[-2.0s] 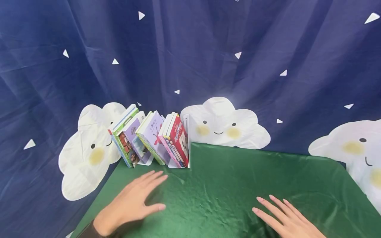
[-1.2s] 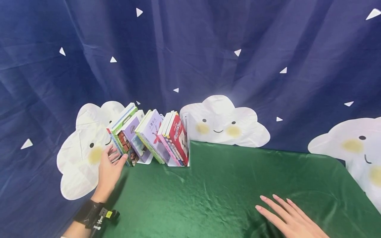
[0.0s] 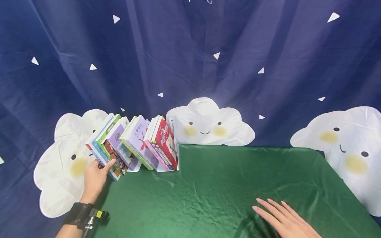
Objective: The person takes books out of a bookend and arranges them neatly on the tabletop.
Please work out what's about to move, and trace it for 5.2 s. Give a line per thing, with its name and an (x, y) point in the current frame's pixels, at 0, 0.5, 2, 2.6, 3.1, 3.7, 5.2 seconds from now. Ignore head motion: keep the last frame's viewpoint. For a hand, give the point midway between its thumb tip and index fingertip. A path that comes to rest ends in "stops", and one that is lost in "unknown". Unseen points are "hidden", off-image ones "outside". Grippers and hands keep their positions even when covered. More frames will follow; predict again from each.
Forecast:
blue and orange octopus-cover books: (102, 147) (104, 148) (86, 186) (127, 192) (165, 205) (181, 210) (210, 163)
left hand: (110, 162) (108, 160) (84, 206) (124, 210) (156, 218) (170, 214) (126, 174)
right hand: (258, 228) (259, 229) (243, 215) (217, 215) (198, 212) (197, 212) (221, 160)

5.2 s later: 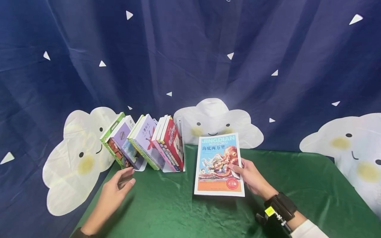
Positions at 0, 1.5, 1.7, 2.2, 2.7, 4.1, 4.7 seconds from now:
blue and orange octopus-cover books: (219, 165) (206, 162) (205, 162) (206, 163) (206, 166) (208, 163) (208, 163)
green cartoon children's book: (114, 139) (114, 139) (115, 140) (115, 140) (114, 146) (106, 176) (116, 176)
left hand: (133, 174) (116, 158) (117, 157) (120, 157) (121, 161) (99, 189) (110, 194)
right hand: (229, 163) (212, 160) (213, 161) (218, 167) (225, 166) (234, 189) (228, 192)

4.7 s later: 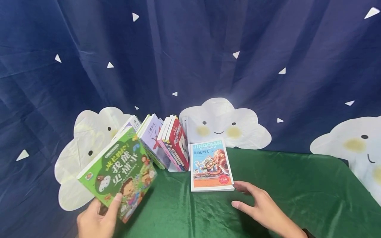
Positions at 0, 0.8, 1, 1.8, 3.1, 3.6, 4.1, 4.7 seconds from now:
green cartoon children's book: (119, 175) (201, 206) (209, 208) (231, 192) (254, 163) (251, 161) (252, 163) (252, 165)
left hand: (116, 191) (186, 216) (193, 217) (190, 204) (120, 157) (124, 153) (128, 153) (129, 154)
right hand: (233, 193) (229, 203) (225, 205) (241, 191) (258, 159) (254, 159) (254, 163) (260, 168)

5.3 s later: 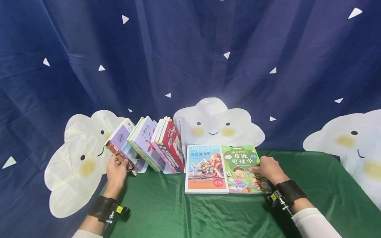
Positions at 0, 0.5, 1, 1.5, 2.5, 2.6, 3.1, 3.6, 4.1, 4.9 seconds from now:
red-brown Sherlock Holmes book: (120, 154) (111, 153) (99, 147) (97, 146) (185, 184) (190, 188) (206, 206) (211, 211) (239, 190) (287, 161)
left hand: (123, 157) (111, 163) (95, 160) (94, 161) (174, 194) (180, 195) (186, 214) (196, 215) (183, 193) (124, 160)
right hand: (254, 173) (255, 174) (248, 163) (241, 168) (223, 187) (222, 190) (219, 200) (224, 206) (251, 183) (294, 156)

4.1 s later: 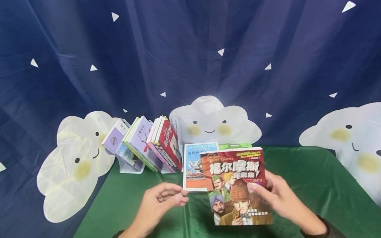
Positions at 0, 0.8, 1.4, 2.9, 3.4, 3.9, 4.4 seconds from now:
red-brown Sherlock Holmes book: (237, 188) (284, 157) (288, 157) hidden (278, 165) stops
left hand: (181, 193) (120, 161) (102, 153) (116, 156) (125, 154) (128, 154) (125, 158)
right hand: (249, 180) (291, 153) (295, 153) unknown

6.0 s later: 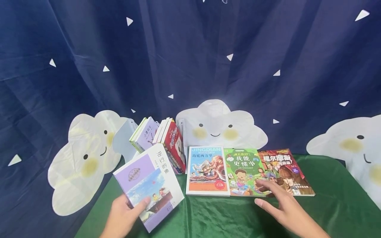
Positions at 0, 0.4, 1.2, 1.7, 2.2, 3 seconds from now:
lavender and white boat-cover book: (149, 187) (177, 196) (215, 219) (222, 224) (237, 222) (295, 182)
left hand: (148, 196) (175, 205) (207, 222) (214, 225) (216, 229) (176, 193)
right hand: (256, 192) (242, 200) (227, 213) (232, 220) (245, 218) (310, 179)

